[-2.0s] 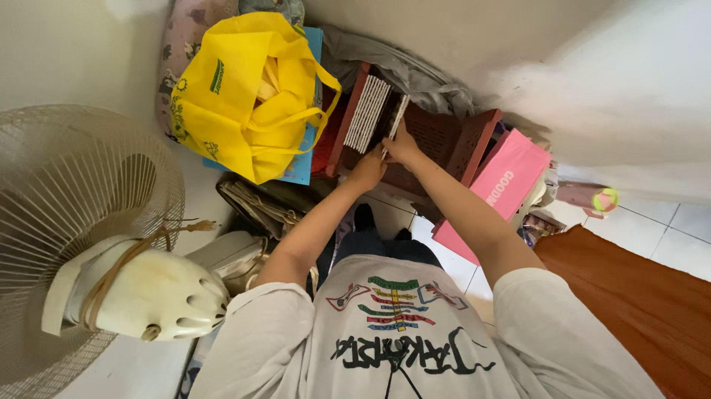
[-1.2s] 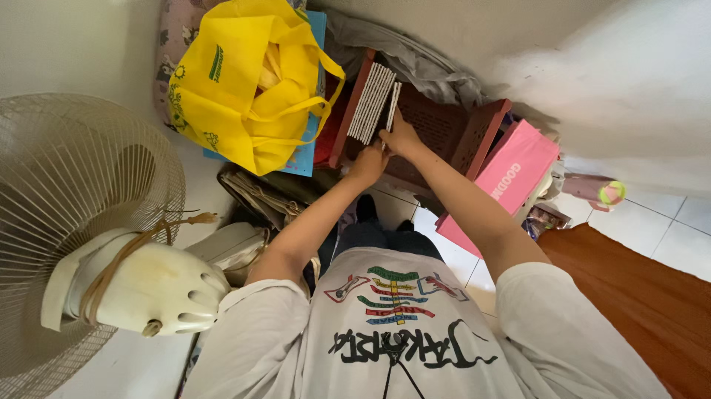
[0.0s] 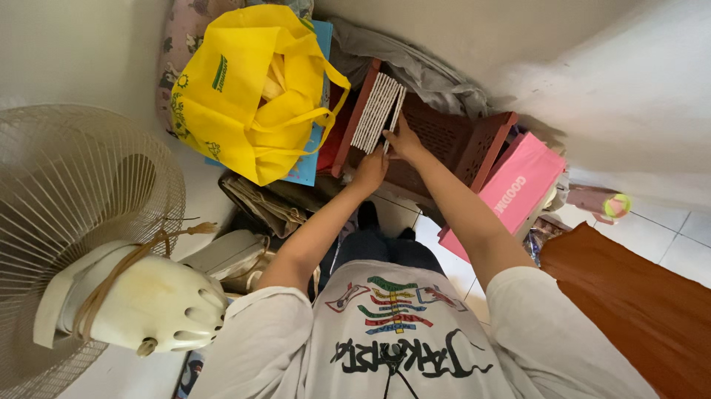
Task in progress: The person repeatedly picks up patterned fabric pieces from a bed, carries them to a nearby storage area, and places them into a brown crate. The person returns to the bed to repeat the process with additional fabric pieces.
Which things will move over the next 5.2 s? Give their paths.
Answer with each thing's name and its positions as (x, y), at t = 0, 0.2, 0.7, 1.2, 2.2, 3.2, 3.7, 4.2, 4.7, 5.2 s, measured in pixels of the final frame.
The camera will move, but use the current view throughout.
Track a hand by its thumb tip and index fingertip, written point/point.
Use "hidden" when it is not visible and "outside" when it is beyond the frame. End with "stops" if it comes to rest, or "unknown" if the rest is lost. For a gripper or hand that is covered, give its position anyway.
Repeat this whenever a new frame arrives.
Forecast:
thin patterned notebook with white page edges: (396, 116) (394, 120) (390, 120) (389, 121) (393, 118) (390, 118) (390, 120) (390, 122) (413, 127) (414, 124)
left hand: (386, 155)/(383, 146) (380, 159)/(378, 153) (381, 166)/(376, 165) (390, 169)/(382, 169) (397, 158)/(388, 149) (386, 154)/(382, 156) (381, 157)/(381, 163) (383, 155)/(379, 160) (403, 162)/(397, 154) (404, 159)/(400, 150)
right hand: (384, 132)/(400, 108) (385, 132)/(400, 113) (383, 133)/(398, 115) (378, 131)/(399, 107) (388, 116)/(403, 100) (388, 109)/(400, 101) (394, 118)/(402, 108) (399, 133)/(408, 122) (401, 142)/(414, 130) (408, 142)/(406, 134)

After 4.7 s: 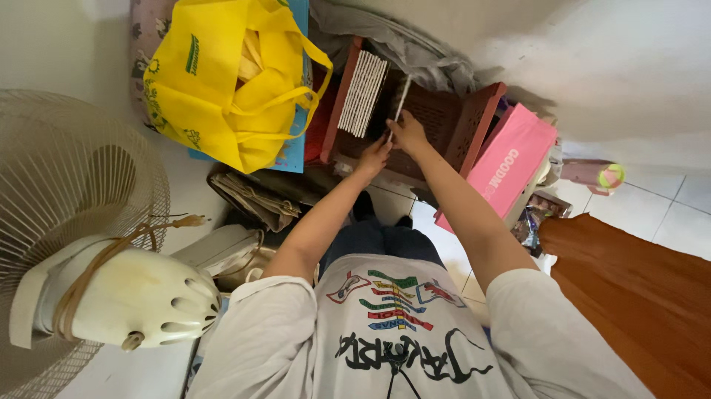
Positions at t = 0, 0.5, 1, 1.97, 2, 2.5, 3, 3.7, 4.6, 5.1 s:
thin patterned notebook with white page edges: (400, 104) (401, 102) (380, 98) stops
left hand: (392, 142)/(386, 134) (392, 138)/(389, 131) (374, 133)/(373, 132) (378, 143)/(378, 143) (379, 144)/(378, 144) (386, 134)/(382, 130) (433, 150)/(427, 143) (534, 227)/(528, 213) (611, 367)/(622, 345) outside
right hand: (388, 120)/(401, 108) (395, 120)/(393, 113) (374, 114)/(382, 97) (391, 121)/(392, 108) (393, 123)/(395, 110) (419, 141)/(424, 122) (465, 164)/(474, 144) (554, 245)/(569, 227) (612, 377)/(637, 372) outside

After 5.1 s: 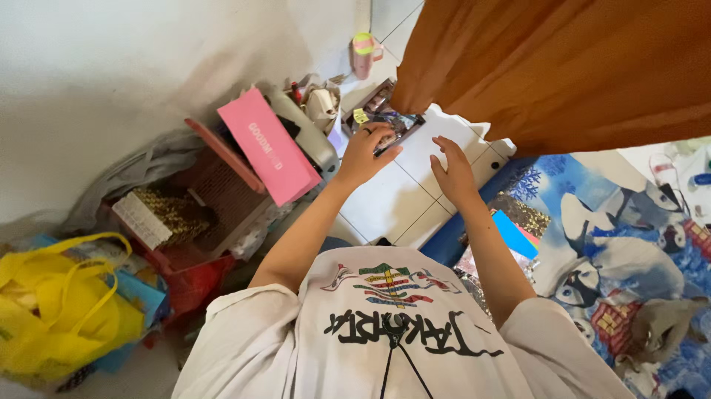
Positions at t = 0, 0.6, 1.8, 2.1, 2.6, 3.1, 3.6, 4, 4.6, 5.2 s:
left hand: (398, 152)/(390, 136) (446, 160)/(442, 139) (489, 157)/(499, 138) (490, 165)/(504, 148) (494, 183)/(511, 168) (513, 212)/(532, 201) (547, 250)/(564, 238) (559, 281)/(581, 273) (582, 341)/(606, 335) (596, 354)/(620, 352)
right hand: (432, 159)/(435, 139) (470, 174)/(480, 155) (504, 190)/(523, 181) (502, 202)/(522, 194) (503, 220)/(524, 217) (518, 254)/(540, 254) (546, 292)/(571, 296) (564, 328)/(588, 332) (568, 384)/(592, 392) (569, 397)/outside

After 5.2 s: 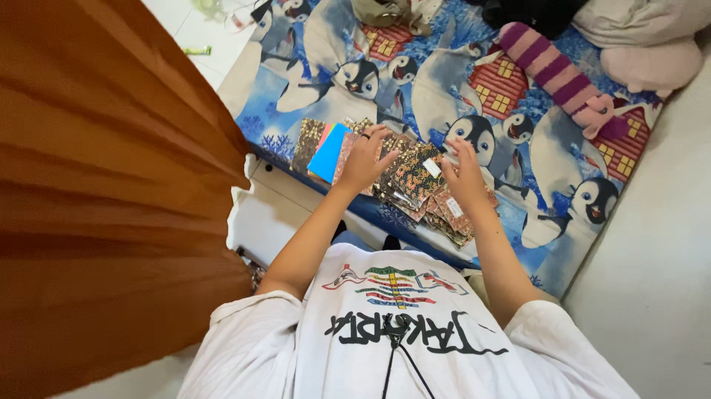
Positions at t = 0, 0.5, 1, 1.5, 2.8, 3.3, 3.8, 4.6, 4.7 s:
left hand: (396, 153)/(389, 133) (371, 133)/(366, 112) (352, 120)/(350, 99) (352, 114)/(352, 94) (336, 104)/(336, 88) (325, 104)/(320, 89) (303, 114)/(297, 99) (284, 120)/(279, 109) (281, 122)/(277, 112)
right hand: (443, 161)/(447, 141) (423, 152)/(430, 133) (416, 144)/(425, 125) (420, 142)/(429, 122) (379, 120)/(380, 101) (372, 113)/(370, 95) (354, 112)/(350, 95) (335, 112)/(332, 96) (332, 111)/(332, 96)

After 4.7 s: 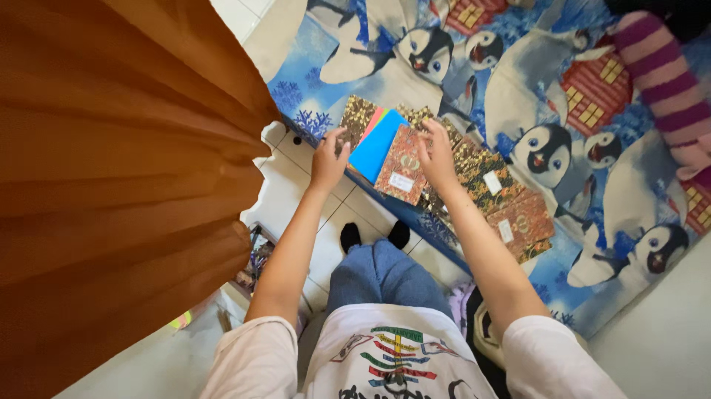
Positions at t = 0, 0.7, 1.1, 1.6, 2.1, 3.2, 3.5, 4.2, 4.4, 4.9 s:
stack of brown and gold batik notebooks: (355, 120) (355, 120) (355, 120) (355, 120) (355, 120) (358, 122) (358, 123) (342, 131) (336, 126) (343, 111)
left hand: (347, 145)/(344, 130) (344, 151)/(340, 141) (348, 150)/(343, 140) (341, 148)/(334, 139) (337, 154)/(328, 146) (347, 143)/(341, 139) (348, 146)/(346, 140) (332, 149)/(328, 146) (327, 146)/(324, 144) (330, 140)/(327, 135)
right hand: (418, 142)/(423, 122) (400, 139)/(402, 122) (396, 136)/(397, 122) (385, 132)/(386, 118) (381, 131)/(382, 119) (384, 127)/(385, 115) (382, 128)/(384, 113) (385, 129)/(390, 108) (387, 127)/(393, 106) (382, 132)/(397, 119)

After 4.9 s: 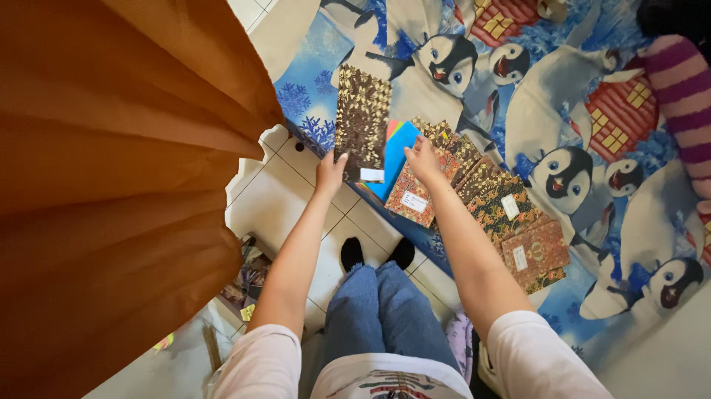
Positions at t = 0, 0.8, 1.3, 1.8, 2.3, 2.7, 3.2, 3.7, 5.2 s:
stack of brown and gold batik notebooks: (362, 123) (398, 135) (411, 153) (422, 171) (433, 221) (442, 242) (431, 263) (432, 277) (440, 323)
left hand: (345, 155)/(342, 149) (365, 169)/(365, 161) (373, 182)/(372, 174) (369, 189)/(372, 178) (370, 204)/(371, 182) (375, 230)/(380, 200) (358, 240)/(349, 197) (356, 255)/(371, 227) (364, 321)/(354, 282)
right hand: (404, 148)/(420, 134) (432, 144)/(420, 143) (437, 163)/(426, 164) (454, 182)/(444, 174) (469, 229)/(448, 217) (482, 241)/(461, 228) (479, 258)/(459, 246) (492, 267)/(470, 254) (507, 278)/(490, 247)

